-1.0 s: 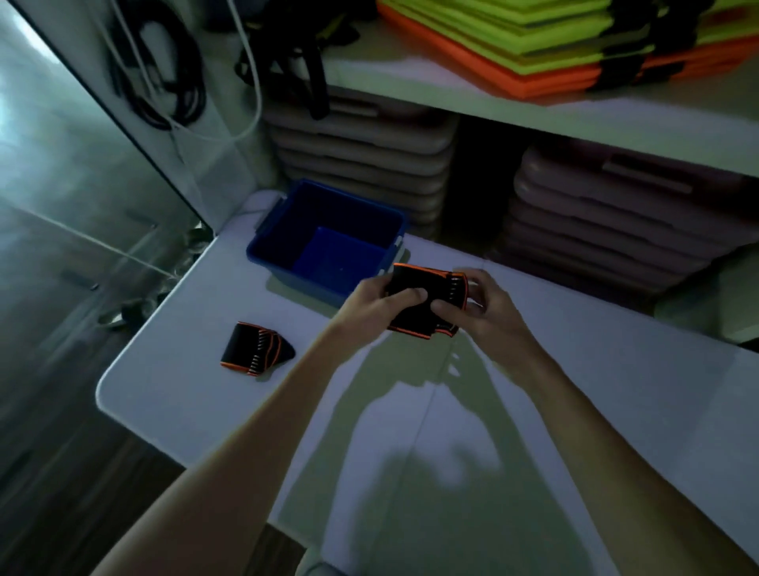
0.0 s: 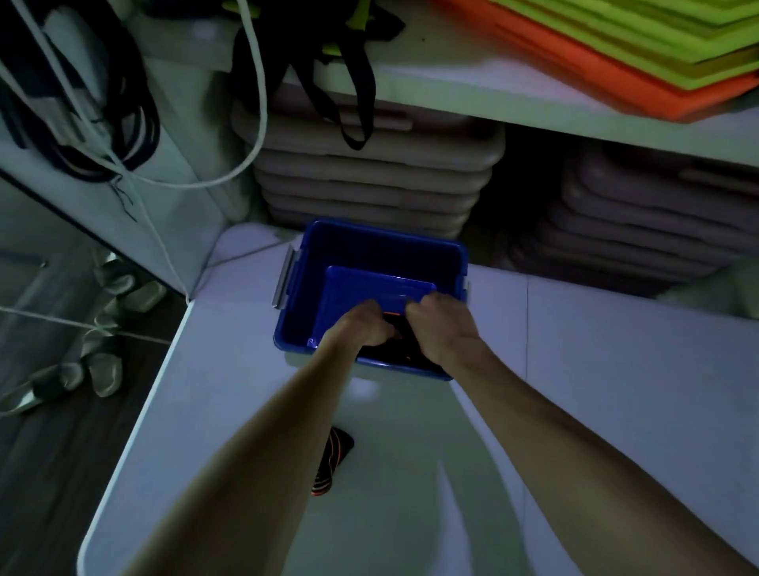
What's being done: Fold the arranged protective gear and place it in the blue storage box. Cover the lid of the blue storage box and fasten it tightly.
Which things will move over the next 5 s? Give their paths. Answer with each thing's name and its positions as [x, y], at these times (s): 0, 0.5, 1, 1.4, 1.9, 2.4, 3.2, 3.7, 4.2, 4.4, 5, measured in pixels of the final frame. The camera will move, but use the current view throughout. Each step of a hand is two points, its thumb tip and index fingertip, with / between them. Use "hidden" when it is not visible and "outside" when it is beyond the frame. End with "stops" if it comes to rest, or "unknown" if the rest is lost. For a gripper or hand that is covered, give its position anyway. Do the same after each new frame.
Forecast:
black wrist wrap with orange trim: [330, 460] [330, 460] [330, 460] [301, 456] [343, 323] [361, 331] [357, 337] stops
left hand: [397, 333]/[383, 328] [403, 328]/[376, 317] [245, 361]/[248, 365] [285, 456]/[280, 441] [334, 306]/[312, 296] [346, 315]/[339, 302] [362, 295]/[352, 276] unknown
right hand: [423, 319]/[418, 312] [434, 329]/[422, 315] [341, 448]/[348, 437] [309, 457]/[321, 443] [374, 315]/[357, 323] [372, 324]/[361, 318] [410, 300]/[404, 297] outside unknown

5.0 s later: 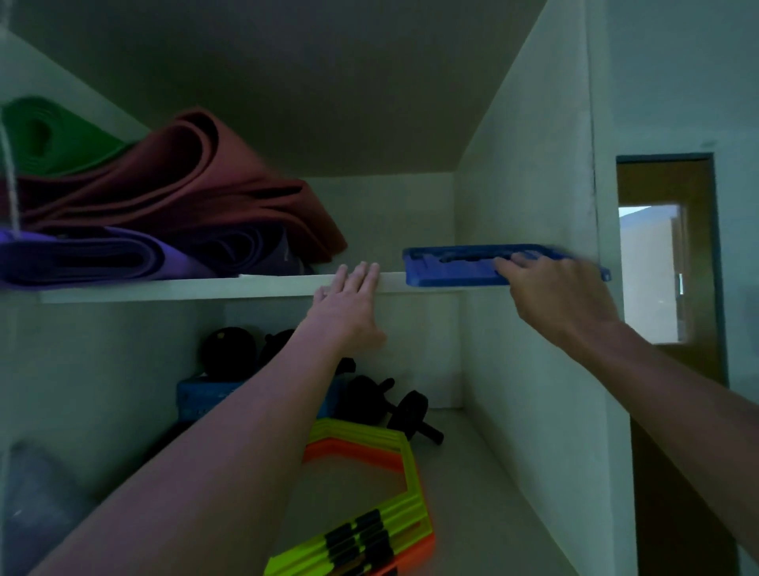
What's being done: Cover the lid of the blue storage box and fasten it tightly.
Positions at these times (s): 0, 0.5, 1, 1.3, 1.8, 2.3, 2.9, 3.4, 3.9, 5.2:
blue box lid with black handle: [498, 265] [399, 331] outside outside outside outside outside outside outside outside
left hand: [379, 334]/[375, 259] [277, 340]/[275, 337] outside outside outside outside outside outside outside outside
right hand: [525, 276]/[503, 260] [451, 373]/[428, 335] outside outside outside outside outside outside outside outside

